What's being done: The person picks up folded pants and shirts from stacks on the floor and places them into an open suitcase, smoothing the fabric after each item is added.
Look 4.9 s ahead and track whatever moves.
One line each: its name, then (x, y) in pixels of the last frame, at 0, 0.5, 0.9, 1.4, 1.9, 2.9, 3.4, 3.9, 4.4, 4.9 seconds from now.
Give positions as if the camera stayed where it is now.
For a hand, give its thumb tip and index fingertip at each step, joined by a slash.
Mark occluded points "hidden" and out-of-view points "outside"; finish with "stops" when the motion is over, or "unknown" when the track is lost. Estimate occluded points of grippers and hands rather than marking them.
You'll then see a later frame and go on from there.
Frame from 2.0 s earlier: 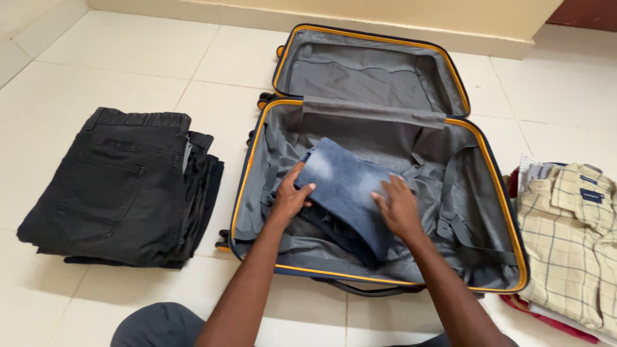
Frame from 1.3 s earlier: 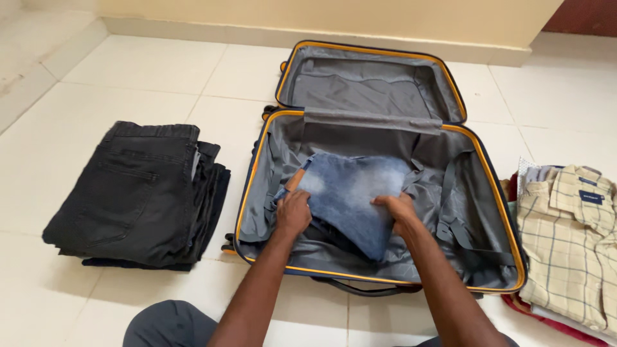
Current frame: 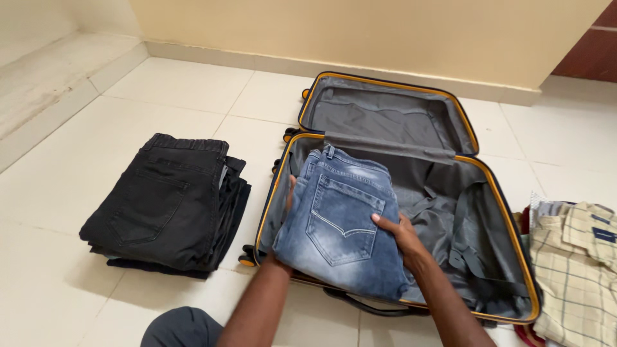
folded blue jeans: (342, 222) (334, 200) (329, 206) stops
left hand: (310, 183)/(327, 183) (311, 183)/(295, 160) (336, 216)/(320, 186) (336, 221)/(324, 191) (335, 221)/(323, 192) (338, 221)/(324, 194) (338, 221)/(323, 193) (336, 223)/(320, 196) (332, 222)/(323, 195) (328, 221)/(324, 195)
right hand: (375, 218)/(373, 212) (354, 196)/(367, 187) (349, 210)/(370, 183) (326, 243)/(338, 204) (324, 245)/(337, 212) (332, 197)/(339, 186) (325, 188)/(331, 181) (311, 189)/(316, 177) (319, 214)/(326, 190) (326, 221)/(328, 200)

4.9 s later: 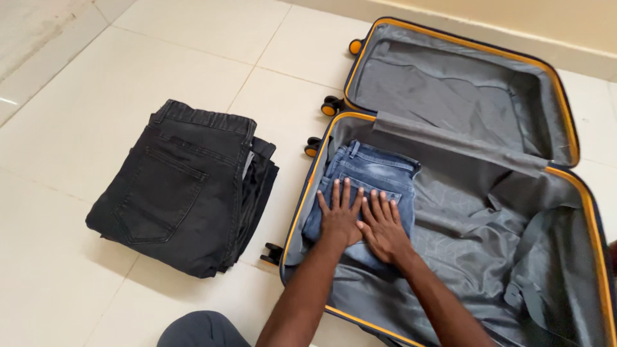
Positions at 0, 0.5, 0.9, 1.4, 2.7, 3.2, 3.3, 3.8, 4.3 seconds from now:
black jeans: (175, 186) (175, 186) (175, 186) (180, 190) (176, 188) (169, 192) (168, 192) (170, 190) (279, 165)
left hand: (362, 222)/(362, 190) (351, 235)/(354, 203) (314, 210)/(324, 201) (154, 199)/(137, 184) (155, 213)/(173, 210) (163, 215)/(172, 214) (161, 218)/(173, 212) (41, 239)/(124, 203) (220, 194)/(226, 176)
right hand: (361, 224)/(367, 199) (343, 229)/(349, 227) (312, 207)/(322, 216) (216, 225)/(230, 198) (204, 228)/(228, 228) (211, 199)/(203, 204) (206, 193)/(202, 200) (210, 216)/(221, 196) (322, 206)/(327, 176)

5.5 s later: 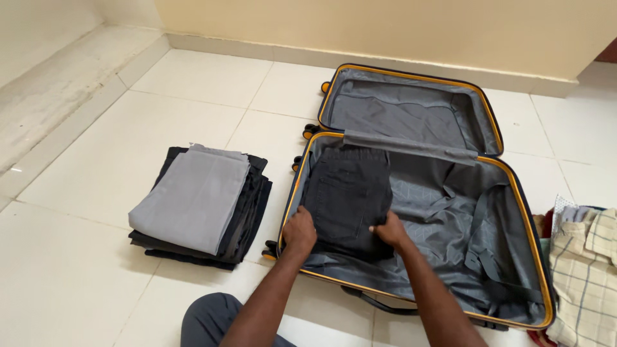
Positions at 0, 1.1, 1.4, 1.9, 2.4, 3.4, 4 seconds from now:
left hand: (313, 228)/(300, 213) (344, 212)/(338, 183) stops
right hand: (371, 227)/(379, 209) (348, 213)/(359, 190) (347, 215)/(358, 192) (348, 215)/(357, 192) (337, 186)/(340, 167) (337, 183)/(344, 169) (350, 223)/(358, 201)

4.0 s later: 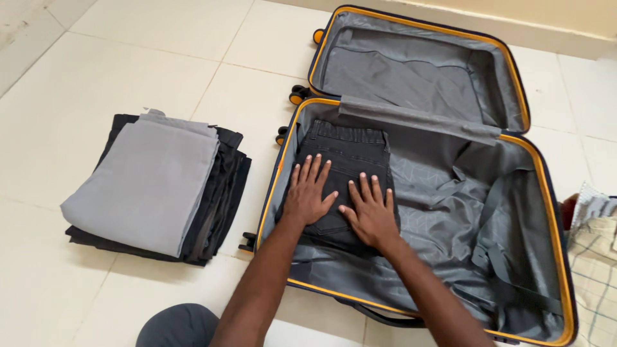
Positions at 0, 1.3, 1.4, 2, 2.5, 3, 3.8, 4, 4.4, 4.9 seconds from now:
left hand: (336, 193)/(328, 159) (335, 195)/(327, 161) (335, 195)/(327, 161) (335, 195)/(327, 161) (335, 195)/(327, 161) (335, 195)/(327, 161) (335, 194)/(327, 161) (336, 195)/(328, 161) (337, 203)/(329, 172) (308, 219)/(324, 199)
right hand: (342, 208)/(352, 181) (339, 210)/(350, 182) (340, 209)/(350, 182) (339, 209)/(350, 182) (339, 209)/(350, 182) (340, 209)/(350, 182) (340, 209)/(351, 182) (341, 211)/(351, 183) (343, 218)/(349, 192) (371, 241)/(363, 210)

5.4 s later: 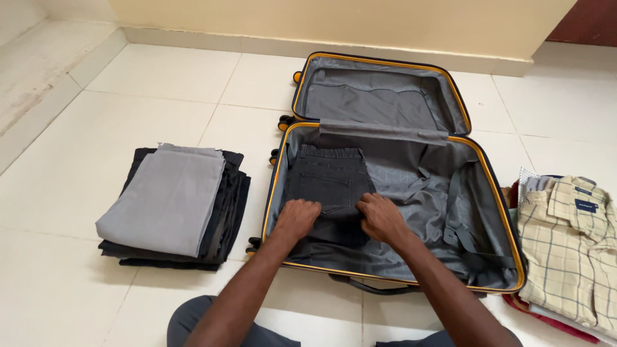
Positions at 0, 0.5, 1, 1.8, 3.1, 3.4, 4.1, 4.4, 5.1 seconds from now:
left hand: (312, 212)/(311, 214) (313, 213)/(314, 208) (314, 207)/(313, 204) (320, 239)/(327, 192) (327, 247)/(326, 210) (324, 232)/(321, 215) (327, 224)/(329, 190) (327, 209)/(326, 186) (323, 203)/(327, 177)
right hand: (367, 219)/(360, 210) (364, 213)/(360, 206) (347, 222)/(354, 197) (341, 207)/(353, 204) (350, 237)/(350, 213) (346, 236)/(349, 200) (347, 218)/(343, 189) (343, 216)/(338, 175) (347, 206)/(336, 174)

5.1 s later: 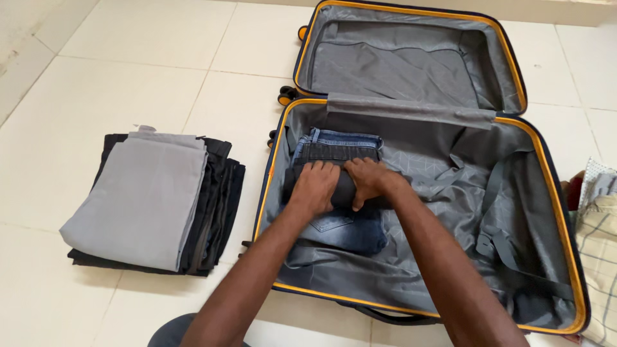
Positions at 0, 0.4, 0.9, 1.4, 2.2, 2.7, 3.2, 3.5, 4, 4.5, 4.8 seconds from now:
folded blue jeans: (337, 198) (337, 198) (337, 198) (337, 198) (337, 198) (337, 198) (337, 198) (337, 198) (331, 215) (333, 198) (336, 192)
black jeans: (343, 183) (346, 173) (346, 176) (343, 230) (336, 255) (334, 253) (339, 253) (338, 254) (341, 252) (339, 256) (337, 257)
left hand: (329, 206)/(334, 176) (327, 191)/(333, 165) (330, 191)/(343, 151) (325, 249)/(339, 209) (317, 272)/(324, 239) (316, 269)/(326, 235) (316, 272)/(328, 229) (318, 272)/(330, 229) (318, 270)/(326, 229) (315, 275)/(327, 232) (317, 273)/(328, 236)
right hand: (358, 210)/(346, 169) (350, 200)/(343, 150) (354, 196)/(349, 161) (355, 246)/(347, 215) (343, 283)/(338, 235) (340, 279)/(338, 234) (348, 285)/(348, 235) (345, 279)/(350, 234) (368, 210)/(382, 198) (354, 190)/(361, 191) (357, 185)/(360, 178)

